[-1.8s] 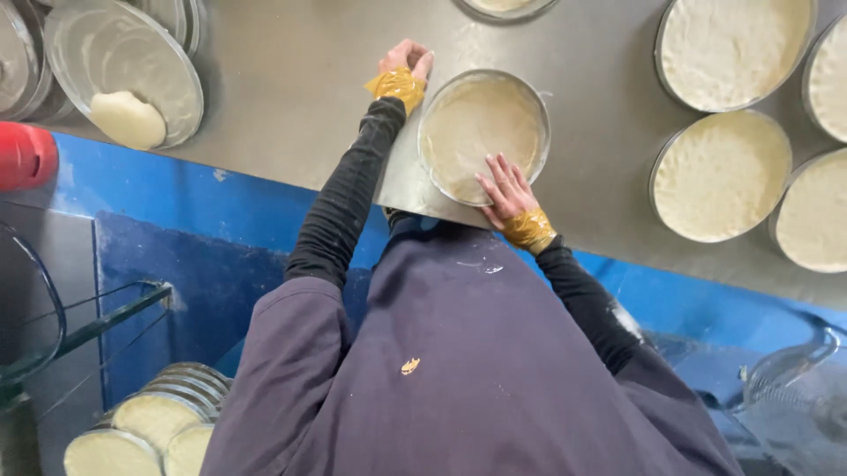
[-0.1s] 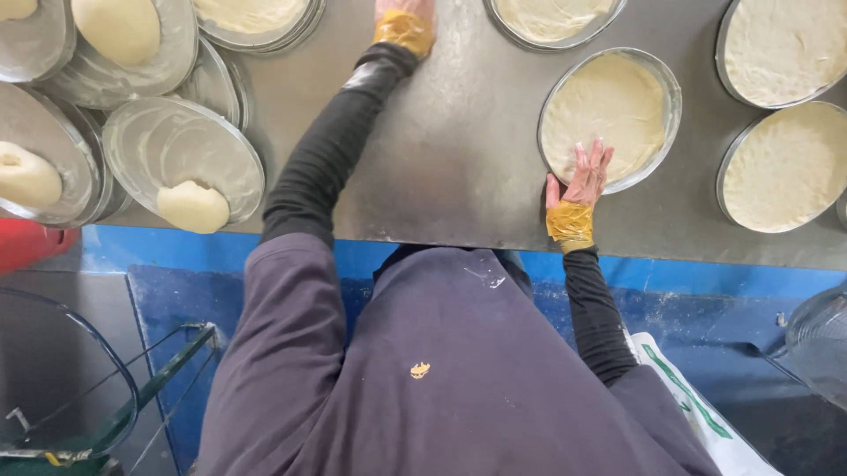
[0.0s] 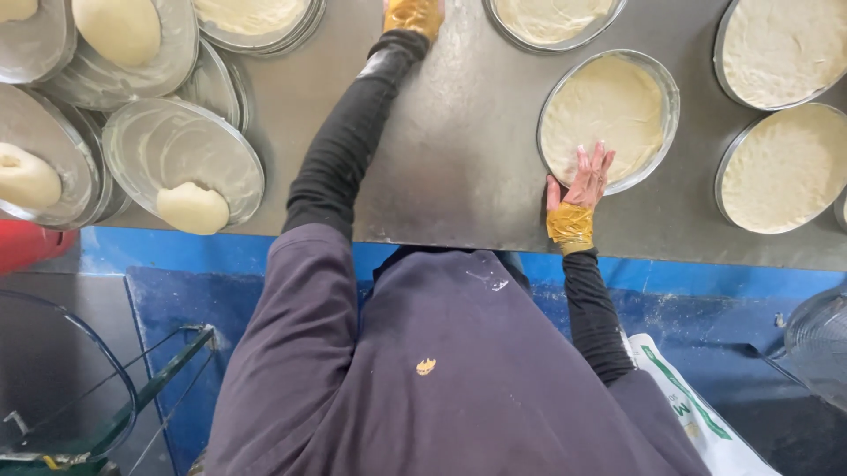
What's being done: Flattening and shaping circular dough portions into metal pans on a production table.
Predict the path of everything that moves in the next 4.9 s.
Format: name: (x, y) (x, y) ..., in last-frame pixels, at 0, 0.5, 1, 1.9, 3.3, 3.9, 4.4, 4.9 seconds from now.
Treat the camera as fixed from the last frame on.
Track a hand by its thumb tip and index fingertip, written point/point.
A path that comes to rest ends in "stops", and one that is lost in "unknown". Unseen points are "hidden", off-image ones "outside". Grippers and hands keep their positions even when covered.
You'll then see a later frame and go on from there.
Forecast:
round metal pan with dough: (607, 123) (609, 125) (572, 139) (487, 200) (486, 201) (474, 192) (480, 190) (472, 187)
stack of metal pans with dough: hidden hidden (306, 177) (215, 330) stops
left hand: (437, 5)/(432, 4) (392, 14)/(393, 5) (324, 201)/(320, 194) (426, 201)/(420, 195) (424, 204)/(415, 197) (418, 199)/(406, 191) (422, 205)/(409, 196) (417, 202)/(405, 190)
right hand: (550, 177)/(582, 147) (551, 180)/(584, 150) (525, 193)/(523, 180) (441, 275)/(431, 231) (430, 241)/(425, 203) (426, 253)/(418, 217) (416, 230)/(414, 188) (418, 238)/(412, 197)

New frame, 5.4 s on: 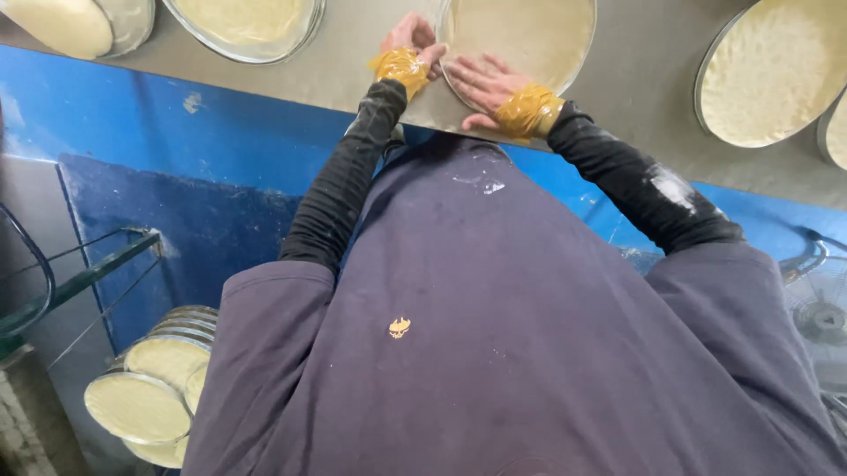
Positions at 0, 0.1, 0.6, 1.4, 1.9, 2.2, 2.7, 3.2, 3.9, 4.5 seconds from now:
round metal pan with dough: (516, 40) (521, 33) (525, 36) (520, 34) (516, 27) (520, 30) (507, 26) (510, 25) (506, 30) (515, 66)
left hand: (443, 44)/(431, 37) (443, 44)/(431, 36) (448, 52)/(435, 41) (446, 49)/(431, 34) (444, 51)/(433, 30) (446, 51)/(430, 25) (434, 32)/(419, 12) (437, 36)/(426, 5) (431, 32)/(423, 2) (522, 154)/(548, 90)
right hand: (463, 119)/(452, 65) (457, 115)/(447, 62) (444, 78)/(446, 19) (447, 68)/(444, 27) (449, 33)/(452, 11) (459, 20)/(462, 2) (463, 102)/(447, 57) (439, 61)/(437, 12) (538, 27)/(543, 16) (581, 75)/(579, 83)

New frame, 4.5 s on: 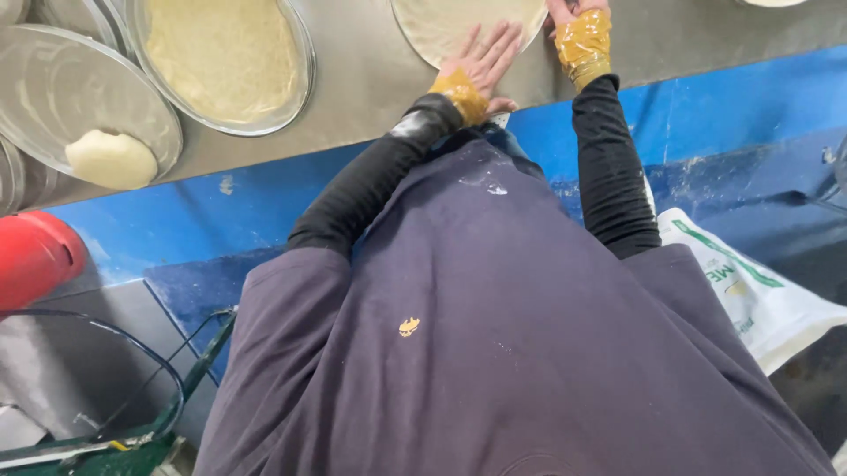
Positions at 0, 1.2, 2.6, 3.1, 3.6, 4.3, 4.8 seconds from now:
round metal pan with dough: (468, 20) outside outside outside stops
round metal pan with dough: hidden hidden (205, 49) (248, 56) (263, 56) outside outside
right hand: outside/(551, 3) outside outside outside outside outside (535, 19)/outside

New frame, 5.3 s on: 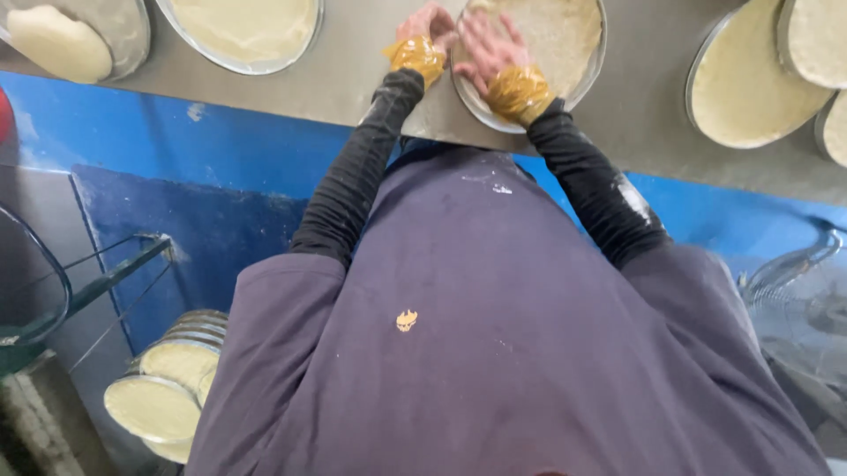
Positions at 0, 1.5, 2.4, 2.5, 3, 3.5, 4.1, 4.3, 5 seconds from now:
round metal pan with dough: (529, 53) (525, 35) (522, 38) (526, 38) (520, 28) (518, 31) (518, 35) (513, 38) (507, 32)
left hand: (453, 43)/(447, 33) (448, 44)/(438, 33) (445, 41)/(437, 21) (449, 32)/(439, 14) (444, 42)/(437, 28) (443, 40)/(435, 21) (442, 31)/(435, 27) (435, 33)/(429, 30) (431, 36)/(421, 26)
right hand: (457, 78)/(461, 32) (451, 78)/(449, 32) (466, 78)/(448, 43) (466, 80)/(450, 46) (461, 70)/(448, 35) (455, 59)/(445, 23) (451, 72)/(448, 27) (445, 59)/(446, 17) (426, 79)/(435, 17)

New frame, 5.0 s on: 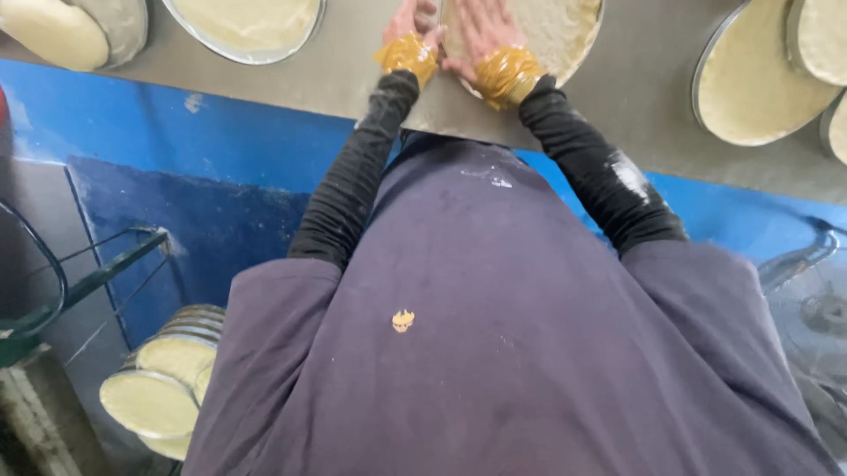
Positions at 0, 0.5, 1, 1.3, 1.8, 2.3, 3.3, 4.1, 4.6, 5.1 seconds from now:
round metal pan with dough: (524, 32) (526, 41) (517, 37) (522, 39) (522, 49) (523, 37) (522, 41) (516, 45) (506, 44) (503, 44)
left hand: (446, 35)/(436, 25) (448, 42)/(439, 36) (441, 47)/(434, 41) (446, 43)/(437, 35) (439, 43)/(433, 25) (440, 40)/(436, 25) (483, 51)/(476, 7) (525, 61)/(524, 11) (545, 25)/(526, 13) (528, 22)/(511, 24)
right hand: (441, 79)/(452, 16) (447, 112)/(450, 48) (446, 119)/(444, 44) (447, 103)/(447, 42) (445, 65)/(455, 10) (464, 34)/outside (587, 61)/(613, 27) (584, 67)/(599, 27) (581, 70)/(592, 30) (581, 56)/(589, 43)

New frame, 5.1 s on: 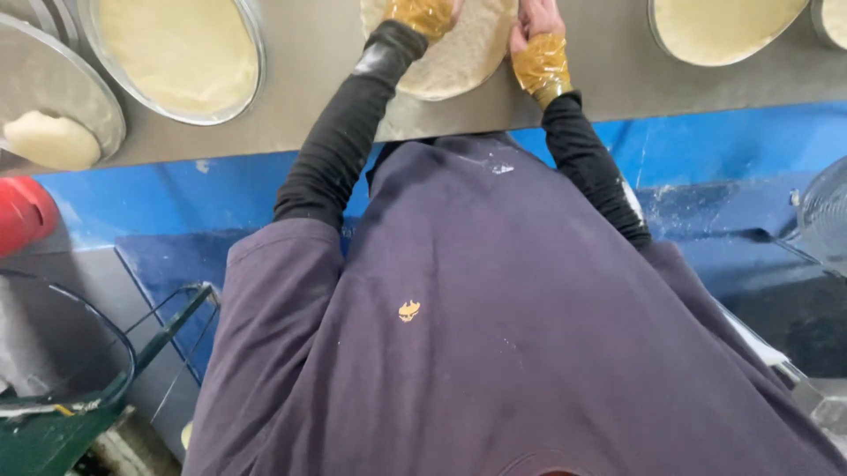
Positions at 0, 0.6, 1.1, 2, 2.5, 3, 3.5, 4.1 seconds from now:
round metal pan with dough: (439, 32) (433, 28) (428, 26) (434, 23) (435, 44) (432, 46) (432, 43) outside
left hand: (461, 1)/(446, 8) (476, 60)/outside (487, 82)/(490, 18) (464, 122)/(484, 56) (370, 17)/(363, 31) outside (366, 3)/(356, 5) (360, 23)/(357, 22)
right hand: (519, 19)/(521, 3) (511, 22)/outside (504, 9)/(508, 2) (516, 4)/outside (511, 42)/(515, 25) (505, 52)/(510, 36) (507, 45)/(513, 34) outside

